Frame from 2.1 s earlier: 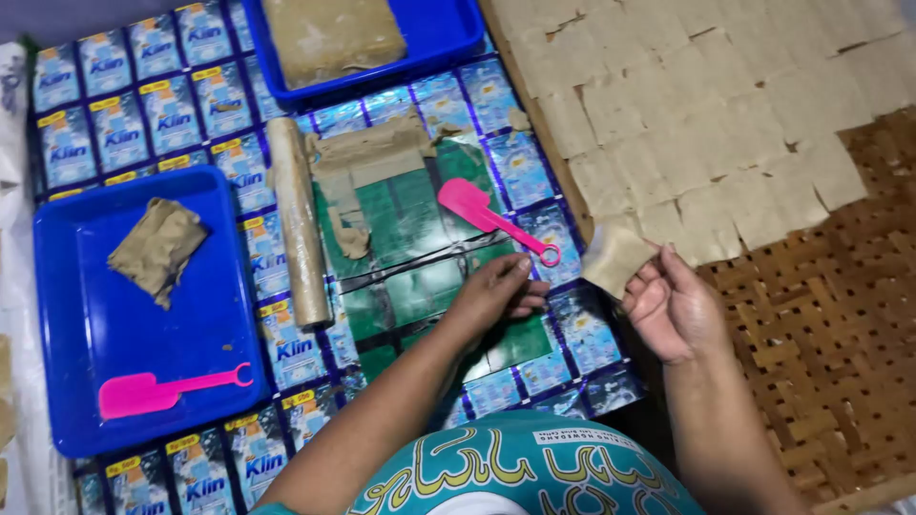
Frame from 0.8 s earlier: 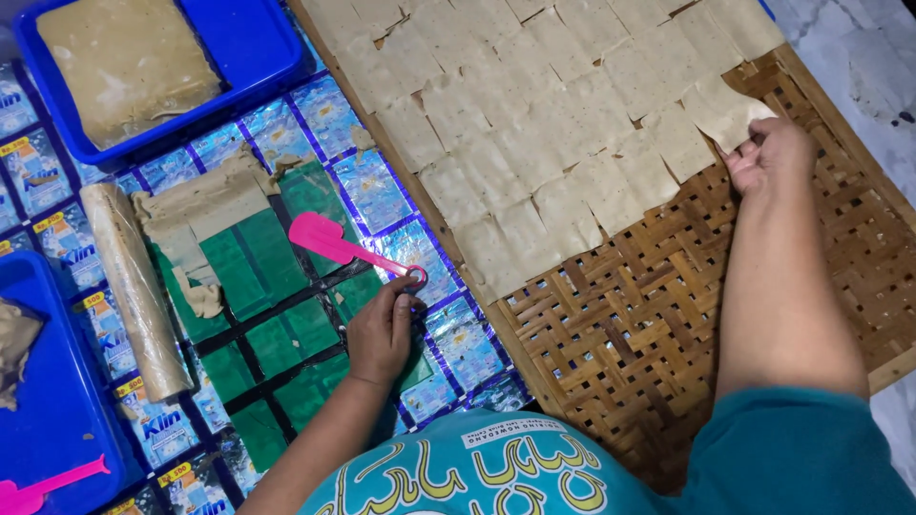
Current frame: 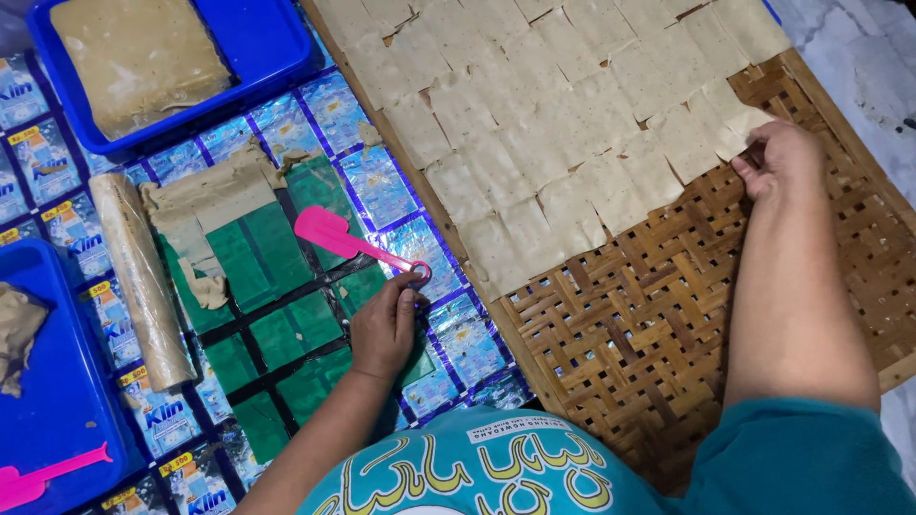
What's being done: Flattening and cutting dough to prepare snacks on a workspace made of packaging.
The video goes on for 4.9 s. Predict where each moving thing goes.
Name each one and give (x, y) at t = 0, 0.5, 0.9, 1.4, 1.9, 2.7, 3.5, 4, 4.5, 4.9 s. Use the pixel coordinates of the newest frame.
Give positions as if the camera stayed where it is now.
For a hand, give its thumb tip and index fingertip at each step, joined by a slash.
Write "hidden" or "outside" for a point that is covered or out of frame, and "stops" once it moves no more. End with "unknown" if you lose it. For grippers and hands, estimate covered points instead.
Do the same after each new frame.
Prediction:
pink plastic spatula: (355, 245) (355, 245) (337, 251) (277, 317) (274, 224) (259, 322) stops
plastic-wrapped rolling pin: (142, 280) (142, 280) (142, 280) (142, 280) (128, 281) (164, 273) (228, 176) (232, 188) (233, 194) (241, 208)
thin square dough piece: (727, 119) (693, 153) (693, 153) hidden hidden hidden hidden hidden hidden hidden
left hand: (408, 292)/(417, 277) (404, 303)/(409, 282) (239, 333)/(227, 314) (218, 346)/(187, 324) (216, 345)/(177, 319) (171, 327)/(125, 288) (129, 165)/(131, 184) (131, 177)/(137, 194) (142, 193)/(139, 197) (159, 220)/(136, 197)
right hand: (761, 131)/(759, 120) (611, 177)/(620, 165) (372, 278)/(365, 248) (320, 316)/(294, 306) (302, 234)/(302, 227) (227, 225)/(214, 207) (252, 126)/(280, 130) (259, 138)/(287, 145) (261, 145)/(266, 137) (273, 170)/(263, 135)

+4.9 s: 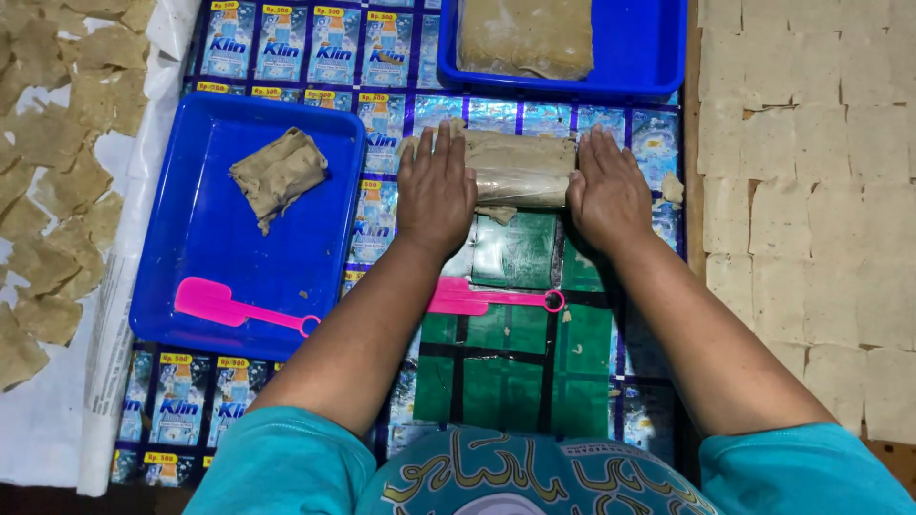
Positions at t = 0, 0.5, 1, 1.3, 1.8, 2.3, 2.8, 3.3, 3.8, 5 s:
plastic-wrapped rolling pin: (521, 187) (518, 184) (518, 198) (521, 212) (516, 183) (512, 174) (513, 173) (514, 170) (514, 231) (495, 178)
left hand: (470, 169)/(459, 138) (464, 148)/(458, 100) (469, 186)/(458, 151) (475, 210)/(468, 176) (467, 141)/(455, 99) (463, 125)/(449, 88) (461, 123)/(444, 79) (466, 117)/(446, 73) (505, 163)/(514, 112) (447, 111)/(423, 72)
right hand: (577, 173)/(583, 135) (576, 151)/(584, 95) (570, 183)/(588, 148) (566, 214)/(591, 172) (565, 137)/(578, 91) (561, 135)/(575, 92) (504, 231)/(512, 214) (552, 192)/(548, 149) (535, 268)/(556, 219) (534, 142)/(553, 92)

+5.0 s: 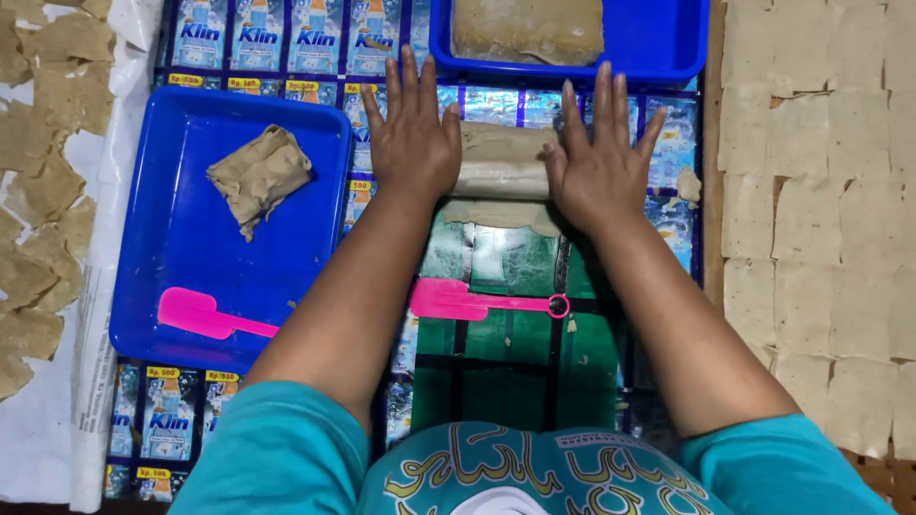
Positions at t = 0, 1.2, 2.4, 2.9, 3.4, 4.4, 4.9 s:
pink plastic spatula: (484, 302) (484, 302) (484, 302) (496, 309) (495, 298) (600, 286) (590, 278)
plastic-wrapped rolling pin: (504, 179) (510, 182) (521, 245) (517, 239) (421, 207) (427, 204) (429, 198)
left hand: (450, 106)/(422, 60) (453, 122)/(431, 69) (465, 252)/(456, 206) (469, 281)/(444, 240) (424, 274)/(393, 237) (426, 274)/(404, 240) (428, 271)/(406, 238)
right hand: (549, 141)/(572, 83) (555, 149)/(580, 99) (554, 280)/(589, 224) (531, 314)/(536, 293) (524, 318)/(520, 302) (592, 318)/(605, 318) (581, 308)/(594, 309)

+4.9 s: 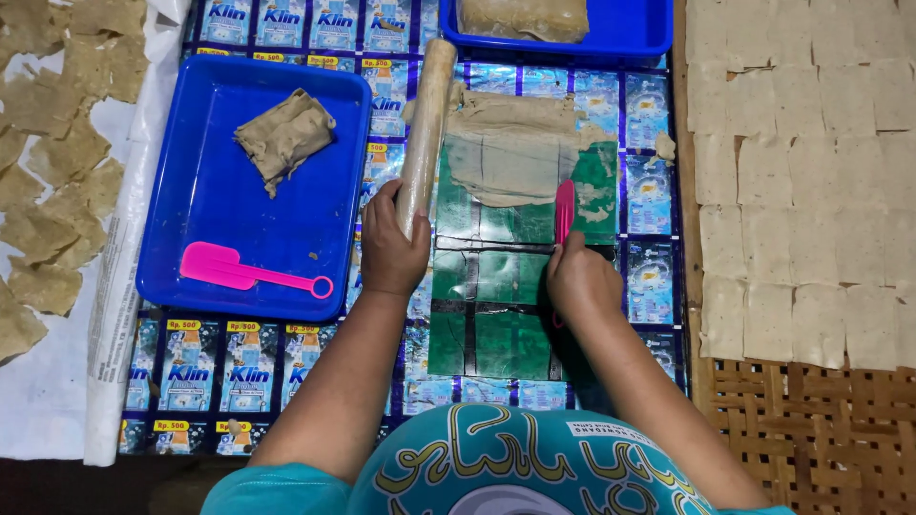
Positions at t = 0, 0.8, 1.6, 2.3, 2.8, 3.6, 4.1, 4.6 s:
pink plastic spatula: (564, 225) (561, 173) (490, 212) (520, 149) (608, 181) (533, 179) (598, 141) (582, 138)
right hand: (558, 250)/(569, 254) (554, 197)/(567, 196) (490, 237)/(502, 235) (523, 180)/(530, 175) (620, 185)/(621, 188) (551, 188)/(548, 183) (610, 148)/(612, 145) (597, 142)/(598, 143)

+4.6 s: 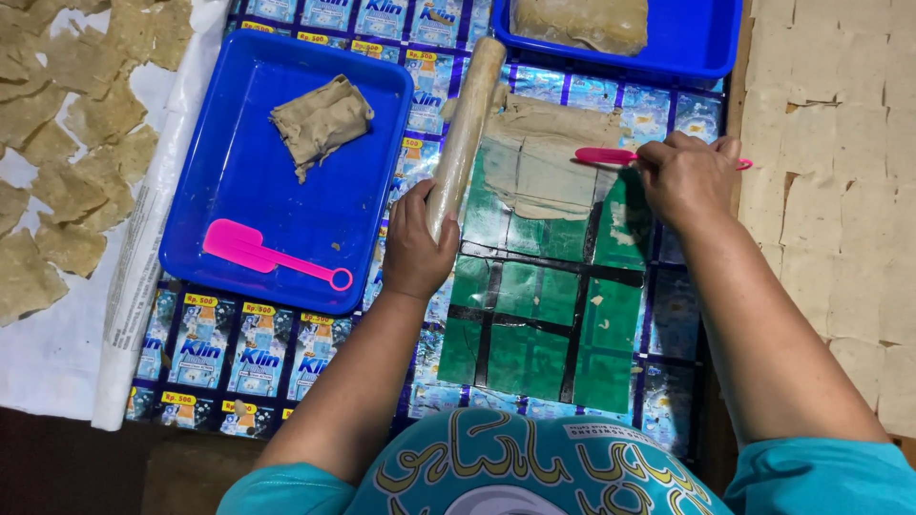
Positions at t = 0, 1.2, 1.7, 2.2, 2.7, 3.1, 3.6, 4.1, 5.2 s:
pink plastic spatula: (630, 157) (630, 229) (648, 168) (616, 252) (571, 257) (511, 242) (511, 232) (624, 244) (623, 234)
narrow dough scrap strip: hidden (548, 211) (548, 211) (548, 211) (545, 218) (520, 222) (504, 218) (579, 234) hidden
left hand: (450, 216)/(434, 183) (449, 216)/(435, 182) (448, 219)/(431, 182) (449, 217)/(435, 182) (446, 224)/(434, 189) (447, 225)/(433, 190) (447, 226)/(427, 189) (494, 236)/(485, 199) (575, 239)/(574, 184)
right hand: (645, 163)/(645, 164) (652, 248)/(631, 231) (673, 180)/(671, 174) (620, 260)/(615, 267) (572, 272)/(569, 277) (535, 302)/(527, 254) (547, 298)/(526, 247) (647, 276)/(620, 257) (649, 255)/(628, 249)

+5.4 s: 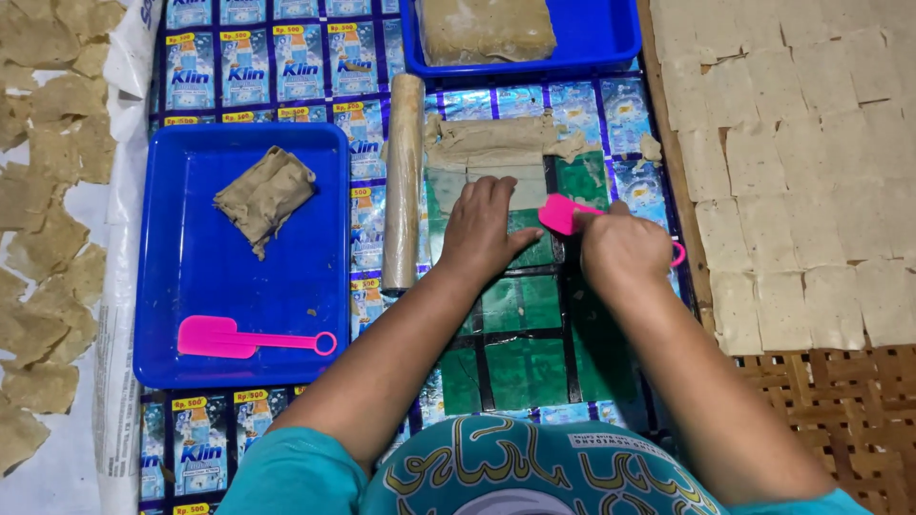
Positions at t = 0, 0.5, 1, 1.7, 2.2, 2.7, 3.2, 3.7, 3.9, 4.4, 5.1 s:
pink plastic spatula: (575, 217) (571, 188) (552, 210) (552, 205) (552, 205) (552, 205) (552, 205) (552, 205) (552, 205) (552, 205) (564, 201)
thin square dough piece: (521, 182) (507, 171) (478, 155) (631, 265) (810, 339) outside outside outside outside outside hidden
left hand: (535, 237)/(512, 183) (513, 178)/(512, 172) (484, 165)/(484, 162) (595, 235)/(594, 240) (743, 311)/(721, 339) (732, 342)/(729, 341) (737, 344)/(733, 343) (736, 345)/(731, 343) (736, 345)/(731, 344) (732, 348)/(729, 347) (528, 286)/(525, 256)
right hand: (597, 231)/(593, 241) (593, 207)/(580, 206) (543, 207)/(532, 183) (685, 259)/(671, 259) (878, 337)/(859, 330) outside outside outside outside outside (603, 245)/(607, 234)

